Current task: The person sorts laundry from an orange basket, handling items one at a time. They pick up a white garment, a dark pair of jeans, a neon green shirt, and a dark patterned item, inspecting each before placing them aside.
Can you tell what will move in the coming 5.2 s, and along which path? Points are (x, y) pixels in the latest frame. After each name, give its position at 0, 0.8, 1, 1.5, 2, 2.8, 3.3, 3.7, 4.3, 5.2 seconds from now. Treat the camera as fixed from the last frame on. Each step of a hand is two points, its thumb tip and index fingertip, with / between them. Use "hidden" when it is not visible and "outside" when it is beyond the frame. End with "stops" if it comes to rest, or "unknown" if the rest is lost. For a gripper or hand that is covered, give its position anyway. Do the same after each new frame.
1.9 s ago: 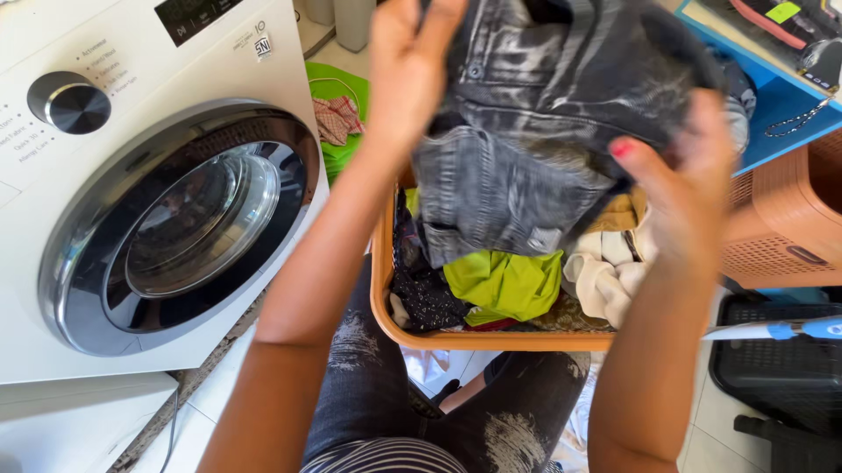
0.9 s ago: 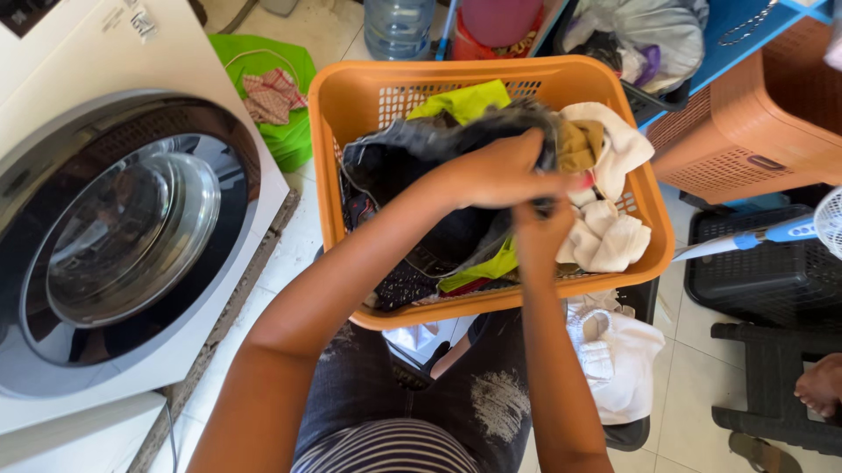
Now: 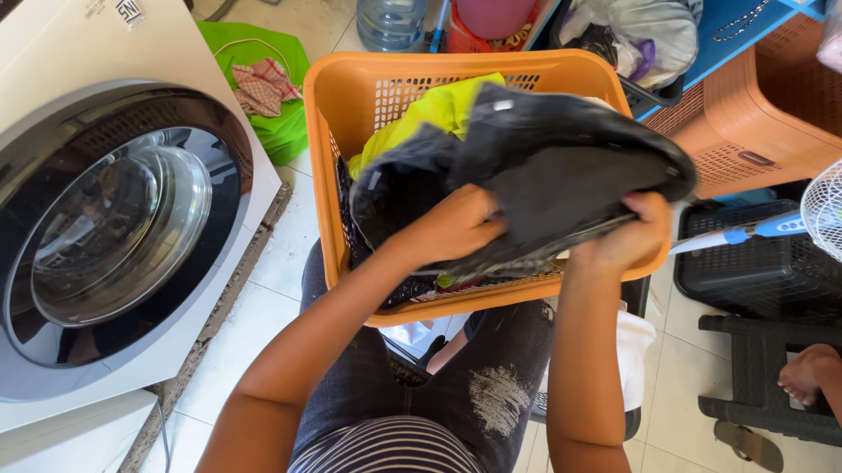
dark gray jeans: (526, 177) hidden hidden hidden hidden (509, 33) (501, 110) (581, 22) (512, 163) (766, 383)
left hand: (507, 224)/(506, 210) (521, 155)/(538, 137) (506, 218)/(495, 143) (460, 293)/(478, 280) (403, 206)/(378, 179) (397, 124)/(450, 128) (400, 88)/(444, 101) (430, 206)/(442, 165) (403, 194)/(407, 150) (401, 227)/(409, 205)
right hand: (636, 195)/(638, 161) (499, 211)/(529, 200) (529, 165)/(525, 168) (665, 148)/(637, 140) (685, 163)/(635, 130) (502, 223)/(509, 179) (465, 192)/(472, 191) (543, 181)/(538, 192) (459, 227)/(450, 191) outside

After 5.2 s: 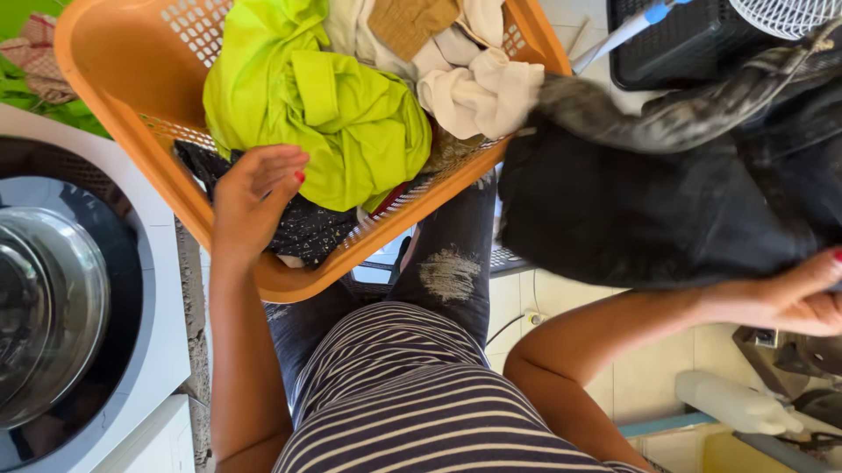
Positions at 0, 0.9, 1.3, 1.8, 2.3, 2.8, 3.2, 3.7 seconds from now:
dark gray jeans: (678, 184) (540, 284) stops
large neon green garment: (316, 112) (314, 99) (421, 79) (452, 85) (288, 109) (427, 92) (425, 79) (533, 74)
left hand: (300, 175)/(296, 148) (297, 160)/(285, 135) (341, 141)/(284, 95) (283, 65)/(300, 35) unknown
right hand: (833, 237)/outside (334, 130)/(341, 86) (536, 143)/(539, 132) (558, 61)/(606, 11) (392, 172)/(374, 156) (612, 80)/(631, 33) (562, 64)/(590, 16) (644, 63)/(689, 31)

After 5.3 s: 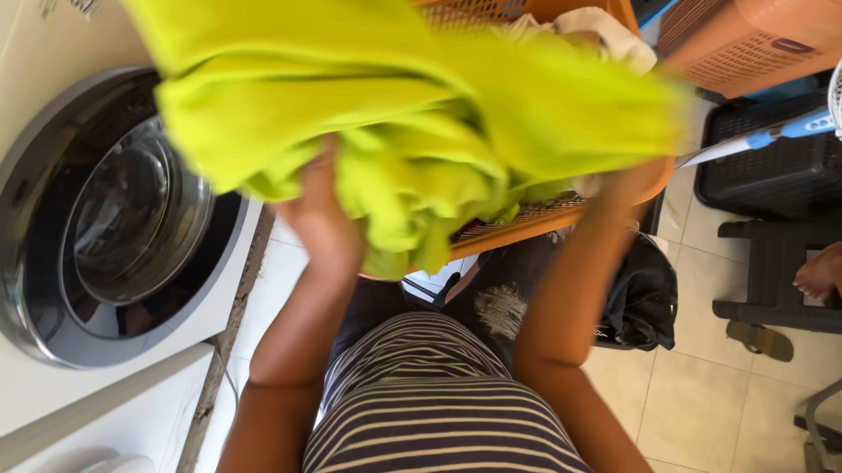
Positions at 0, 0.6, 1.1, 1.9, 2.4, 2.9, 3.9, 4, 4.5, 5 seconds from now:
large neon green garment: (414, 118) (586, 132) (657, 193) (619, 214) (730, 242) (584, 182) (628, 244) (607, 251) stops
navy patterned shirt: (405, 232) (405, 232) (405, 232) (405, 232) (405, 232) (405, 232) (405, 232) (405, 232) (376, 184) (409, 121)
left hand: (337, 170)/(332, 147) (508, 144)/(492, 81) (499, 211)/(486, 198) (476, 258)/(476, 174) (493, 209)/(499, 168) (482, 211)/(486, 178) (417, 174)/(415, 152) (405, 171)/(405, 150) (387, 165)/(382, 147) (438, 133)/(425, 93)
right hand: (644, 120)/(650, 90) (660, 148)/(685, 127) unknown

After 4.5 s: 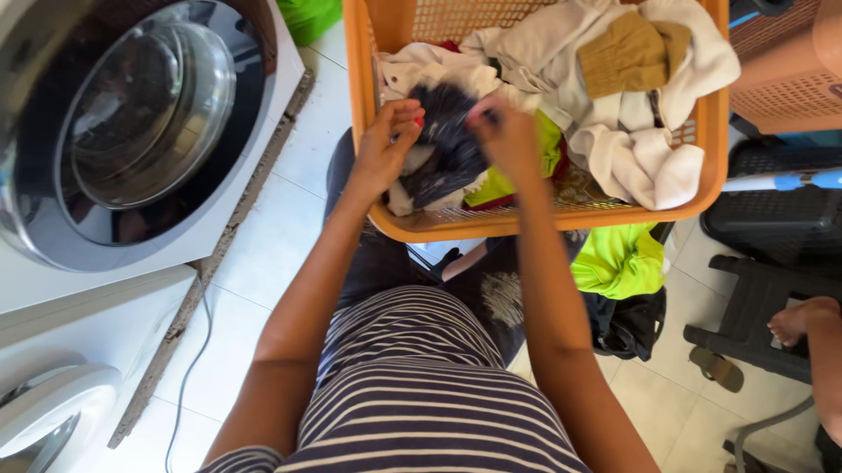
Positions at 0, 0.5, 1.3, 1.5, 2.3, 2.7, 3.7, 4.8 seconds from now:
navy patterned shirt: (445, 142) (505, 79) (499, 101) (493, 116) (491, 121) (491, 117) (505, 97) (494, 100)
left hand: (418, 122)/(417, 102) (481, 101)/(478, 52) (502, 84)/(494, 37) (489, 83)/(489, 46) (479, 85)/(481, 68) (501, 104)/(500, 72) (493, 111)/(497, 99) (484, 89)/(485, 80)
right hand: (470, 124)/(474, 121) (542, 137)/(558, 116) (512, 87)/(526, 79) (493, 95)/(509, 80) (496, 88)/(500, 87) (512, 89)/(513, 93) (553, 82)/(549, 77) (501, 96)/(501, 97)

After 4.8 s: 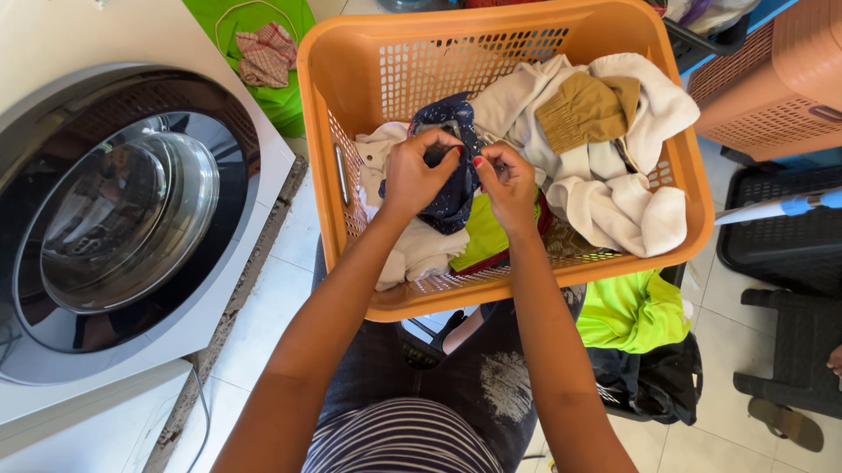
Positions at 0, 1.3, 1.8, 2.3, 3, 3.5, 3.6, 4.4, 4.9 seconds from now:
navy patterned shirt: (445, 164) (437, 181) (441, 184) (445, 192) (437, 201) (447, 200) (453, 190) (478, 179) (408, 184)
left hand: (457, 155)/(457, 146) (467, 155)/(448, 145) (462, 175)/(466, 145) (463, 170)/(468, 161) (458, 163)/(451, 153) (471, 182)/(470, 169) (468, 186)/(470, 175) (422, 133)/(411, 112) (386, 108)/(394, 104)
right hand: (477, 159)/(478, 160) (470, 168)/(480, 152) (469, 162)/(481, 153) (478, 171)/(483, 159) (476, 167)/(479, 164) (492, 156)/(494, 159) (514, 140)/(514, 141) (647, 40)/(665, 26) (492, 138)/(490, 112)

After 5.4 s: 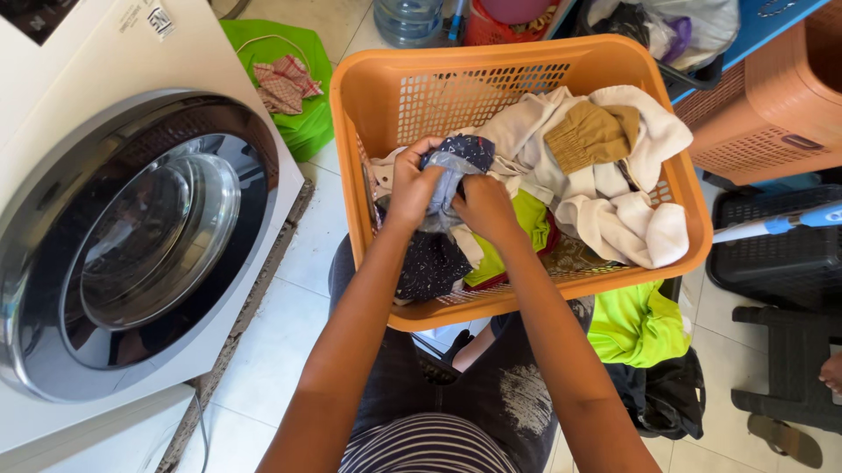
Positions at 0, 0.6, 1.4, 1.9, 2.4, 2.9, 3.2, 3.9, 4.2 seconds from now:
navy patterned shirt: (441, 210) (559, 125) (505, 146) (460, 182) (461, 180) (460, 178) (454, 172) (457, 168) (420, 135)
left hand: (448, 160)/(452, 141) (486, 187)/(471, 155) (434, 174)/(443, 143) (450, 174)/(454, 136) (461, 158)/(453, 127) (463, 170)/(449, 129) (442, 143)/(442, 125) (455, 154)/(435, 116) (342, 126)/(337, 106)
right hand: (451, 197)/(454, 190) (740, 58)/(761, 47) (580, 122)/(578, 122) (446, 211)/(442, 202) (453, 200)/(446, 182) (456, 202)/(456, 195) (489, 175)/(487, 179) (459, 189)/(462, 183) (526, 118)/(536, 103)

